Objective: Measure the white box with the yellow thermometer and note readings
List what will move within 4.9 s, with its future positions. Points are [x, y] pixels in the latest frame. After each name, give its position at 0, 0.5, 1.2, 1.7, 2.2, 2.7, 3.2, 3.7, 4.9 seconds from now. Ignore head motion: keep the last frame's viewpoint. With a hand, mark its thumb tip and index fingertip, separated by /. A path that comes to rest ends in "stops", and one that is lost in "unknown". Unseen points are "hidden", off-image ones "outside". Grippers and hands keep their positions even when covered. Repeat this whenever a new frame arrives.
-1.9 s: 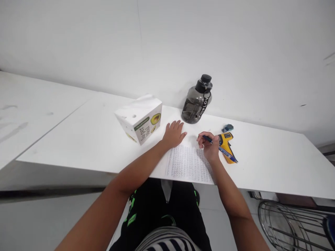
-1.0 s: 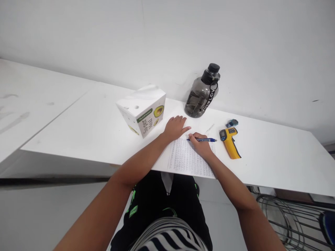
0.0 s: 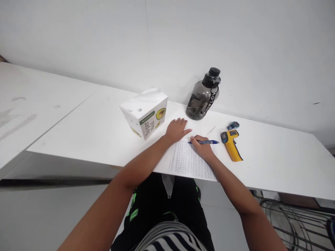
right hand: [191, 137]/[195, 145] [191, 137]/[194, 145] [193, 136]/[196, 144] [195, 135]/[196, 143] [195, 135]/[196, 143] [194, 135]/[194, 143] [196, 132]/[194, 136] [195, 133]/[193, 132] [195, 134]/[192, 134]

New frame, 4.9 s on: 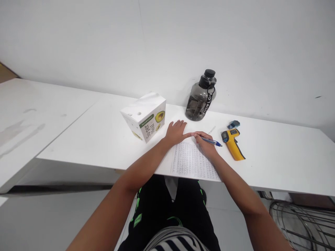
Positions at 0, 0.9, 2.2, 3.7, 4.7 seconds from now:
white box with avocado print: [145, 117] [145, 117] [145, 117] [166, 175] [176, 200]
yellow infrared thermometer: [232, 143] [232, 143] [232, 143] hidden [217, 233]
blue pen: [209, 140] [208, 140] [205, 133] stops
left hand: [193, 132]/[187, 124] [193, 132]/[187, 124] [188, 129]/[186, 124] [154, 188]/[147, 167] [173, 250]/[150, 184]
right hand: [195, 134]/[192, 134] [194, 135]/[192, 134] [222, 128]/[223, 125] unknown

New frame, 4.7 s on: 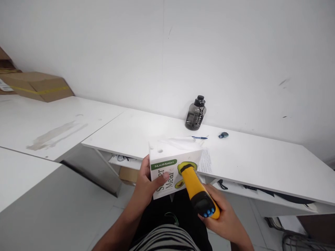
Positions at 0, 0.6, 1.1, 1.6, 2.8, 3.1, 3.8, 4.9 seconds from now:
white box with avocado print: [173, 165] [163, 161] [149, 132] [149, 133] [148, 133] [148, 133] hidden [147, 133]
yellow infrared thermometer: [199, 193] [205, 186] [217, 176] [216, 174] [214, 175] [214, 175] [221, 146] [219, 145]
blue pen: [200, 137] [200, 137] [200, 137] [200, 137] [200, 137] [200, 137] [200, 137] [207, 130]
left hand: [169, 172]/[158, 154] [159, 163]/[148, 153] [156, 139]/[138, 133] [156, 141]/[138, 135] unknown
right hand: [202, 210]/[196, 186] [201, 202]/[206, 180] [208, 184]/[214, 175] [208, 182]/[214, 175] [206, 182]/[211, 176] [208, 183]/[211, 177] [219, 152]/[225, 149] [204, 133]/[204, 134]

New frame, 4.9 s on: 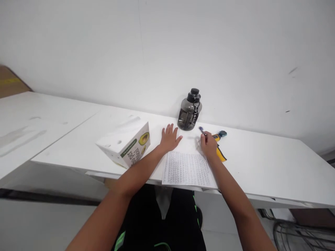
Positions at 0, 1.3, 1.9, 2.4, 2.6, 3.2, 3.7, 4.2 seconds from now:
yellow infrared thermometer: [219, 149] [219, 149] [219, 149] [219, 149] [219, 149] [219, 149] [219, 149] [212, 142]
blue pen: [204, 133] [192, 149] [192, 149] [192, 149] [193, 149] [197, 147] [185, 149] [184, 146]
right hand: [200, 137]/[200, 137] [181, 149]/[184, 156] [181, 149]/[183, 156] [181, 148]/[184, 155] [182, 147]/[184, 155] [186, 143]/[186, 149] [190, 146]/[188, 140] [207, 141]/[215, 137]

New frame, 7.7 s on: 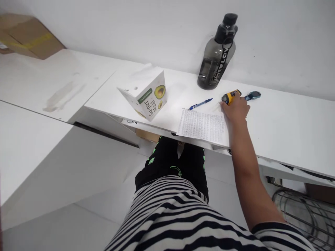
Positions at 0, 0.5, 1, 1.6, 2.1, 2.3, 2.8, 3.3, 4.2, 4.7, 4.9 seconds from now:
white box with avocado print: [145, 93] [145, 93] [144, 91] [186, 77] [192, 82] [191, 82] [192, 82] [192, 82] [179, 71] stops
yellow infrared thermometer: [231, 98] [228, 101] [227, 98] [207, 95] [209, 98] [209, 98] [209, 100] [209, 101] [239, 88] stops
right hand: [220, 103]/[235, 95] [221, 105]/[234, 96] [222, 102]/[230, 102] [205, 106]/[206, 99] [207, 106]/[208, 104] [208, 107]/[209, 105] [208, 107]/[208, 101] [207, 107]/[209, 104] [225, 94]/[231, 93] stops

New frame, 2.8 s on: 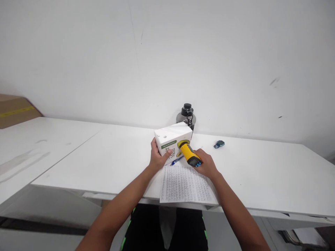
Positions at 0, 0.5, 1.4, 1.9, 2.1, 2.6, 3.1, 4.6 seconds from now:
white box with avocado print: [173, 141] [174, 141] [161, 133] stops
yellow infrared thermometer: [191, 155] [191, 155] [210, 142] [209, 141] [209, 141] [204, 145] [205, 148] [206, 153]
blue pen: [177, 160] [177, 160] [177, 160] [177, 160] [177, 160] [177, 160] [177, 160] [200, 163]
left hand: [171, 150]/[158, 137] [171, 151]/[158, 137] [167, 141]/[149, 133] [167, 142]/[148, 133] [167, 142]/[148, 133] [166, 142]/[149, 133] [167, 142]/[149, 132] [181, 158]/[180, 149]
right hand: [191, 160]/[190, 155] [191, 161]/[191, 157] [202, 146]/[206, 145] [201, 147]/[205, 144] [201, 147]/[205, 144] [202, 153]/[207, 145] [205, 156]/[209, 143] [189, 155]/[187, 160]

